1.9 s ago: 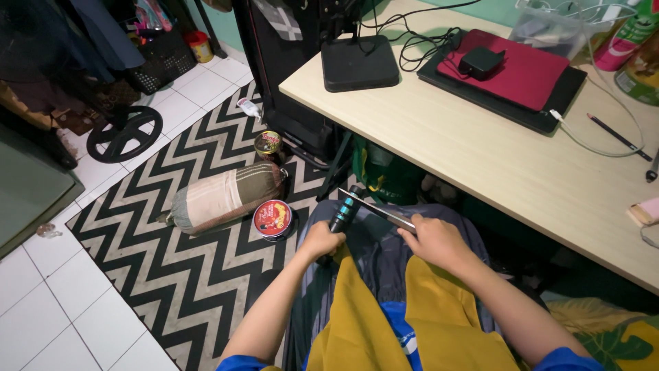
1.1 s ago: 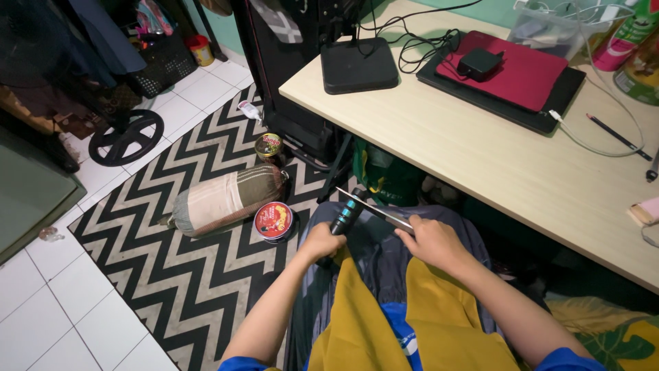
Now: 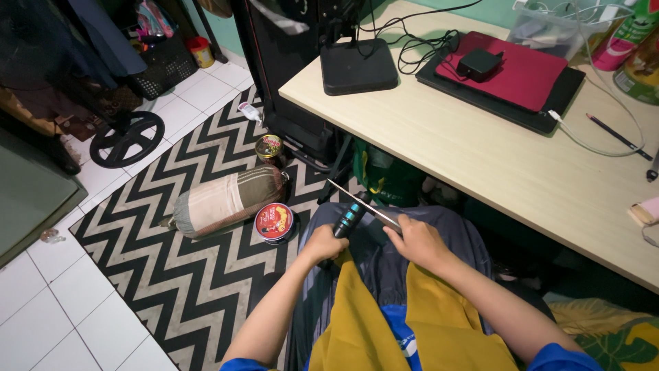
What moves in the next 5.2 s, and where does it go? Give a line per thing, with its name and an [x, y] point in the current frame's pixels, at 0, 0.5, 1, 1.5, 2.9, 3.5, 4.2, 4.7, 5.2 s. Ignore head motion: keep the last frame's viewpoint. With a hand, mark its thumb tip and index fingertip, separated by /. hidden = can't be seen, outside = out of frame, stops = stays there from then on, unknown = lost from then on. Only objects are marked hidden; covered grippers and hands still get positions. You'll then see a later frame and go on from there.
black knife sharpener with teal stripes: [348, 218] [347, 218] [347, 217] [347, 216] [347, 217] [349, 210] [360, 210] stops
kitchen knife with gray handle: [372, 209] [375, 211] [383, 214] [386, 215] [371, 211] [372, 201] [385, 203] stops
left hand: [347, 245]/[342, 246] [346, 245]/[341, 245] [346, 244]/[342, 246] [346, 244]/[341, 246] [348, 244]/[341, 242] [352, 233]/[343, 230] [368, 224]/[353, 233] [365, 221]/[355, 233] [364, 219]/[358, 234]
right hand: [387, 231]/[401, 229] [393, 232]/[407, 230] [399, 232]/[415, 230] [402, 232]/[418, 231] [387, 233]/[398, 227] [392, 223]/[400, 213] [404, 212]/[417, 217] [403, 213]/[416, 216] [402, 215]/[419, 224]

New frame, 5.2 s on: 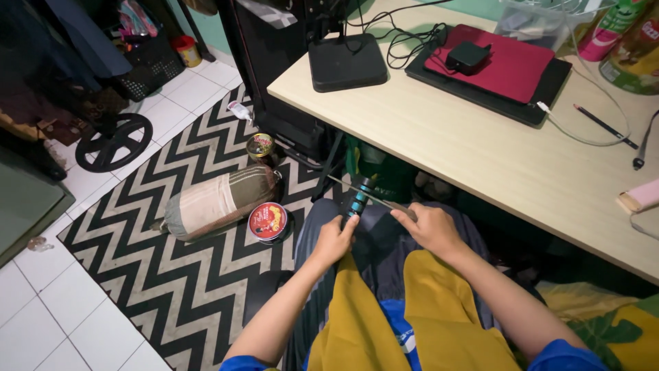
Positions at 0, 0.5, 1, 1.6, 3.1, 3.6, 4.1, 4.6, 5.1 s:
black knife sharpener with teal stripes: [356, 206] [355, 205] [345, 203] [345, 201] [337, 195] [349, 201] [356, 205] [357, 205] [351, 203]
left hand: [357, 217]/[352, 232] [356, 214]/[348, 229] [346, 211]/[337, 225] [350, 210]/[337, 220] [339, 205]/[332, 220] [350, 210]/[340, 226] [358, 216]/[347, 231] [358, 217]/[348, 231] [353, 212]/[343, 227]
right hand: [395, 212]/[413, 220] [396, 210]/[408, 219] [385, 220]/[396, 227] [389, 216]/[399, 222] [395, 213]/[407, 221] stops

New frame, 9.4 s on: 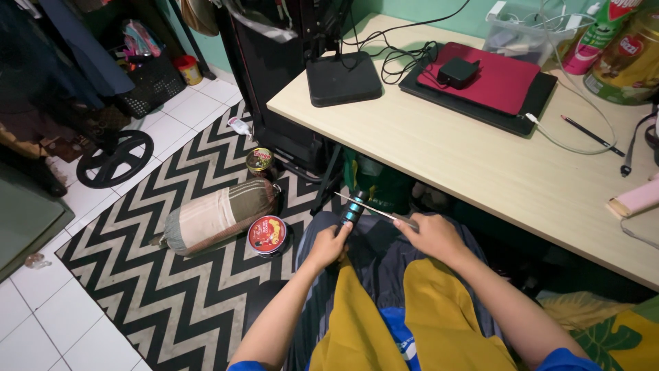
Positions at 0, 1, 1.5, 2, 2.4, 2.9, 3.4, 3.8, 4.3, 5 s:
right hand: [397, 223]/[411, 230] [387, 222]/[398, 228] [392, 222]/[404, 228] [398, 221]/[412, 227] [403, 220]/[418, 227] [398, 223]/[412, 230] [390, 226]/[402, 232] [386, 225]/[397, 232] [388, 223]/[400, 229] [395, 222]/[409, 229]

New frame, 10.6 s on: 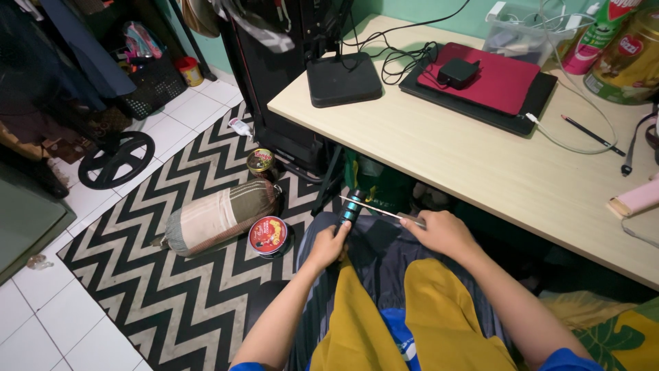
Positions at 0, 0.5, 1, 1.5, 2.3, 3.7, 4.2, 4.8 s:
black knife sharpener with teal stripes: [349, 214] [346, 213] [345, 212] [348, 213] [360, 222] [351, 217] stops
kitchen knife with gray handle: [386, 212] [383, 213] [382, 212] [380, 211] [371, 214] [380, 212] stops
left hand: [350, 223]/[347, 242] [347, 222]/[345, 240] [347, 221]/[345, 239] [352, 223]/[346, 240] [361, 231]/[351, 246] [353, 226]/[349, 244] stops
right hand: [404, 221]/[419, 228] [399, 222]/[415, 228] [399, 221]/[412, 228] [397, 223]/[409, 228] [389, 228]/[398, 231] [399, 222]/[412, 228] [404, 222]/[419, 228] [403, 224]/[417, 231]

